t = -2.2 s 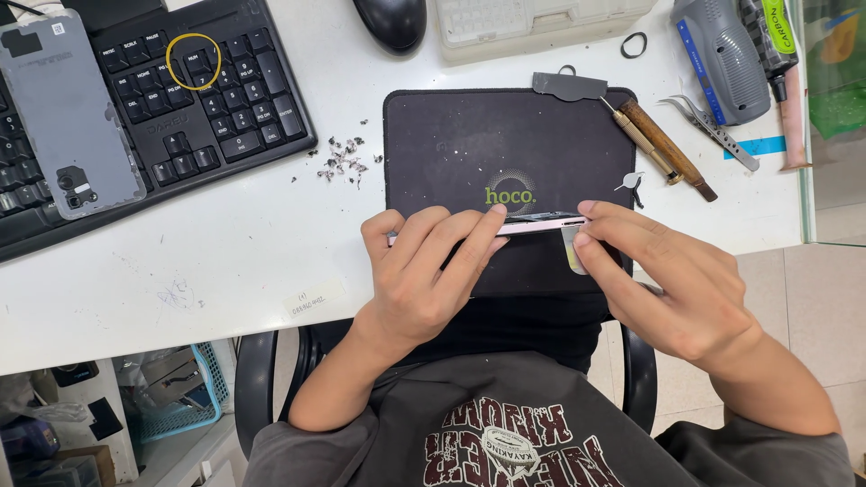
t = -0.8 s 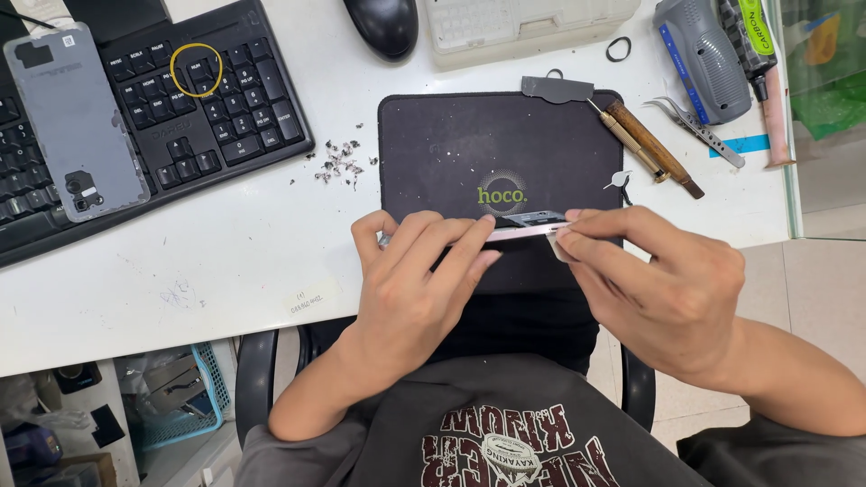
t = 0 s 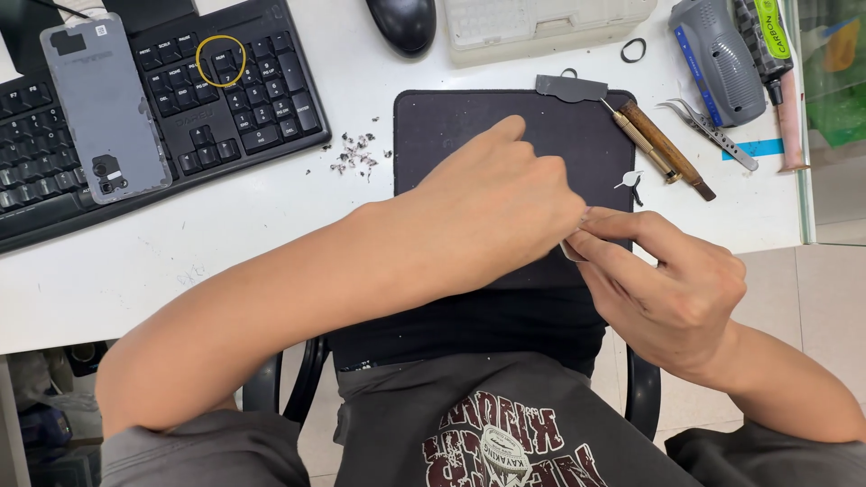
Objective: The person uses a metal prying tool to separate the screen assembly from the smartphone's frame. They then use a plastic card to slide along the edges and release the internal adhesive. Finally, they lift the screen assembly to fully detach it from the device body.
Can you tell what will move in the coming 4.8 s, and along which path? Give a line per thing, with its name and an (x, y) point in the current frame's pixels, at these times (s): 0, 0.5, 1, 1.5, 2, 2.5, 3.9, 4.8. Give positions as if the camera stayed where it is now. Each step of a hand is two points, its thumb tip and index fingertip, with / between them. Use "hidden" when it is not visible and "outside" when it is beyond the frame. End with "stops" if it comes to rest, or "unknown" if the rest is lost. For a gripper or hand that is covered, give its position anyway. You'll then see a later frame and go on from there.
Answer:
pink-framed smartphone: hidden hidden (540, 223) (478, 245) (479, 246) (466, 240) (476, 229) (501, 263)
thin square metal pry card: (570, 252) (572, 252) (568, 246) (551, 299) (601, 199) stops
left hand: (539, 229)/(516, 233) (519, 244)/(524, 240) (488, 236)/(501, 226) (490, 298)/(477, 295) (478, 303)/(466, 294) (474, 275)/(481, 290) (419, 263)/(436, 206) (498, 255)/(489, 230)
right hand: (576, 240)/(578, 227) (578, 240)/(582, 229) (575, 240)/(578, 232) (581, 282)/(566, 277) (599, 212)/(600, 173) (547, 278)/(557, 255) (598, 253)/(556, 236) (542, 260)/(526, 237)

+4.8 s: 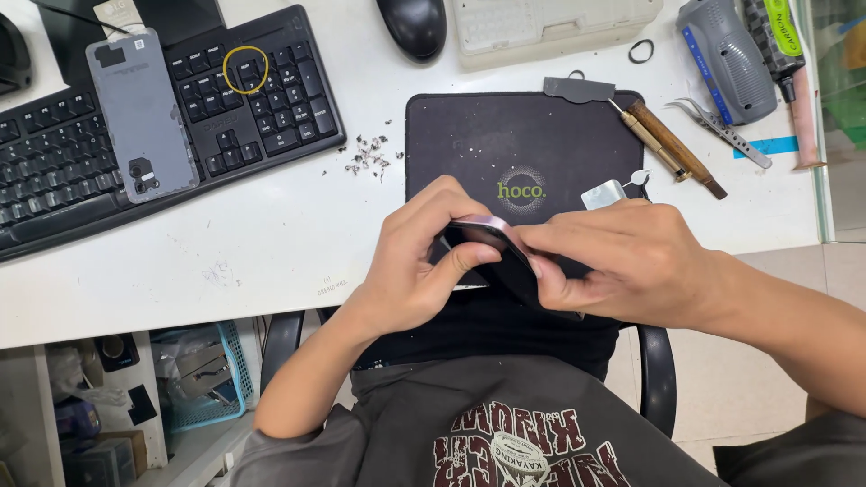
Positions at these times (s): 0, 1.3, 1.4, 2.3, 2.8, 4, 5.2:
pink-framed smartphone: (501, 260) (522, 290) (522, 293) (540, 346) (548, 271) (535, 275) (528, 266)
left hand: (497, 252)/(489, 228) (543, 313)/(482, 228) (542, 315)/(483, 230) (551, 351)/(524, 302) (548, 279)/(563, 235) (558, 300)/(597, 299) (540, 294)/(547, 297)
right hand: (541, 257)/(524, 233) (595, 304)/(556, 247) (599, 317)/(555, 256) (614, 409)/(547, 315) (630, 308)/(598, 246) (622, 356)/(660, 347) (572, 292)/(518, 254)

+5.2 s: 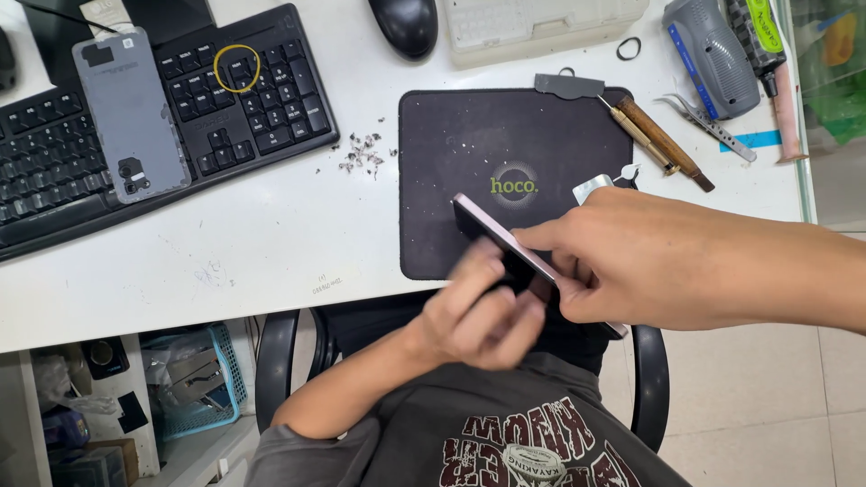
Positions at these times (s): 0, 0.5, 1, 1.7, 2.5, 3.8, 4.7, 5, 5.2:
pink-framed smartphone: (530, 266) (533, 260) (531, 254) (519, 228) (531, 222) (521, 222) (519, 238) (521, 222) (537, 201)
left hand: (542, 295)/(550, 297) (533, 269)/(521, 236) (533, 266)/(523, 231) (539, 260)/(488, 184) (581, 282)/(517, 172) (552, 258)/(551, 254) (546, 270)/(509, 208) (556, 232)/(534, 161) (575, 204)/(561, 139)
right hand: (575, 292)/(519, 254) (592, 328)/(522, 242) (599, 336)/(528, 231) (615, 294)/(552, 231) (584, 270)/(574, 208) (573, 260)/(558, 211) (546, 277)/(543, 224) (559, 267)/(560, 218) (565, 242)/(580, 201)

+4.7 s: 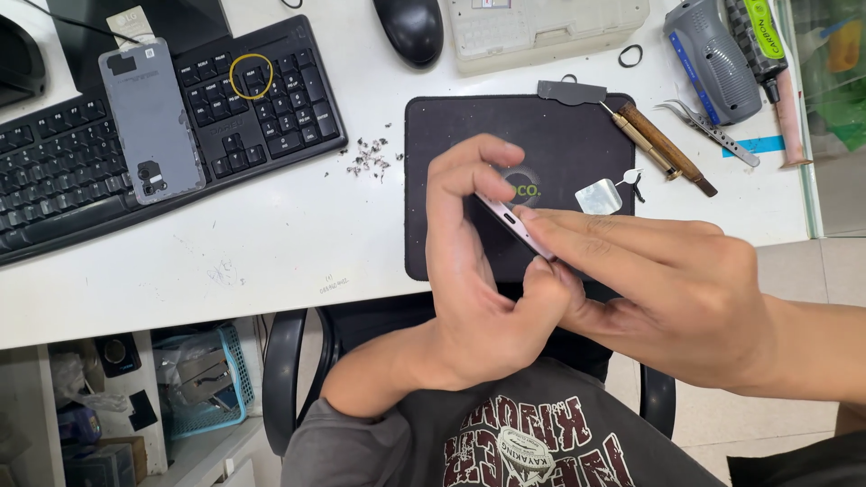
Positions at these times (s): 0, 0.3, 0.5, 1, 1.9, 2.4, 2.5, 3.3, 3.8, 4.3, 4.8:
pink-framed smartphone: (514, 230) (517, 215) (532, 195) (509, 229) (489, 227) (520, 223) (530, 232) (577, 214) (582, 230) (583, 224) (584, 222)
left hand: (540, 262)/(504, 201) (549, 225)/(528, 157) (568, 197)/(552, 135) (545, 255)/(518, 160) (432, 262)/(476, 157) (550, 297)/(507, 196) (573, 292)/(529, 214) (610, 252)/(608, 249) (622, 270)/(593, 249) (614, 273)/(600, 234) (613, 261)/(601, 229)
right hand: (541, 269)/(536, 215) (555, 260)/(554, 212) (560, 236)/(573, 196) (539, 258)/(534, 216) (488, 272)/(499, 194) (525, 279)/(522, 196) (550, 282)/(535, 211) (624, 264)/(633, 223) (624, 259)/(623, 217) (628, 260)/(625, 207) (627, 254)/(610, 197)

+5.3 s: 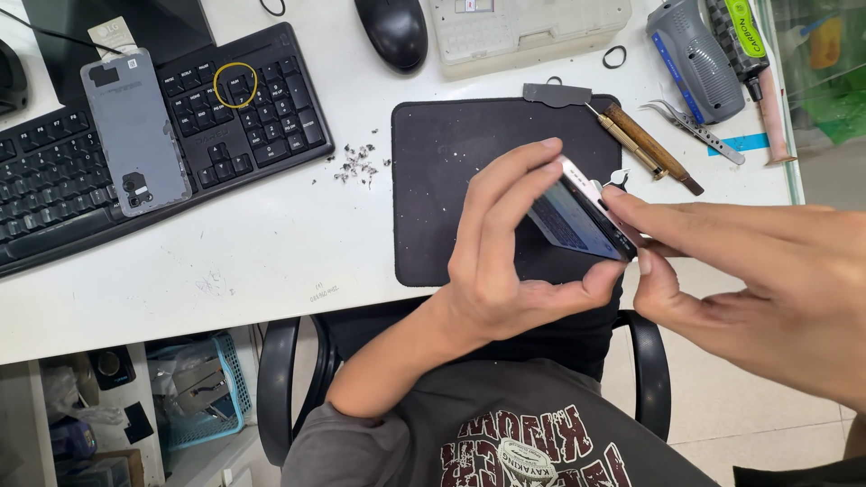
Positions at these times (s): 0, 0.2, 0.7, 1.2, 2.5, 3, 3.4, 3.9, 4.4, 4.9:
pink-framed smartphone: (582, 216) (581, 210) (574, 237) (573, 238) (554, 236) (539, 226) (544, 230) (530, 241) (529, 240) (541, 246)
left hand: (616, 251)/(552, 163) (609, 245)/(544, 153) (602, 258)/(593, 216) (610, 270)/(599, 232) (578, 277)/(606, 263) (564, 269)/(585, 253) (557, 263)/(554, 213) (554, 276)/(489, 162) (554, 271)/(496, 167) (549, 273)/(491, 160)
right hand: (641, 248)/(615, 186) (642, 245)/(617, 182) (642, 265)/(608, 198) (641, 282)/(618, 226) (635, 298)/(606, 263) (594, 287)/(564, 248) (620, 294)/(569, 246) (581, 277)/(562, 257) (543, 256)/(563, 249) (610, 299)/(534, 237)

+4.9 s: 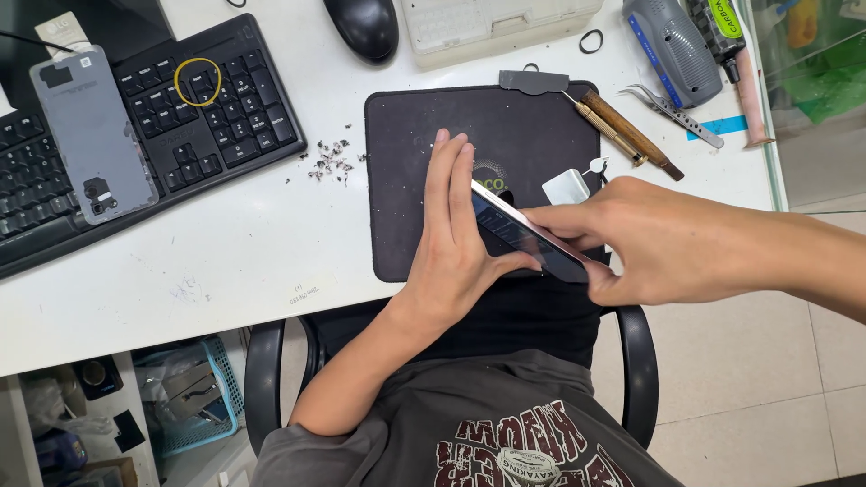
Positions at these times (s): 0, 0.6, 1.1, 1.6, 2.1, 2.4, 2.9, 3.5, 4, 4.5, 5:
pink-framed smartphone: (525, 235) (526, 234) (534, 227) (506, 212) (459, 198) (469, 183) (467, 177) (483, 199) (511, 213) (508, 225) (513, 242)
left hand: (535, 262)/(471, 148) (549, 273)/(445, 134) (567, 270)/(468, 129) (548, 254)/(500, 169) (504, 219)/(414, 153) (523, 216)/(439, 152) (520, 206)/(498, 184) (526, 227)/(507, 223) (548, 241)/(537, 236) (537, 250)/(522, 230) (554, 289)/(550, 299)
right hand: (596, 286)/(518, 226) (618, 290)/(567, 237) (593, 259)/(538, 181) (521, 198)/(535, 189) (496, 232)/(445, 153) (539, 216)/(509, 173) (525, 191)/(495, 153) (515, 211)/(491, 165) (558, 223)/(523, 173) (558, 257)/(520, 187) (562, 246)/(518, 189)

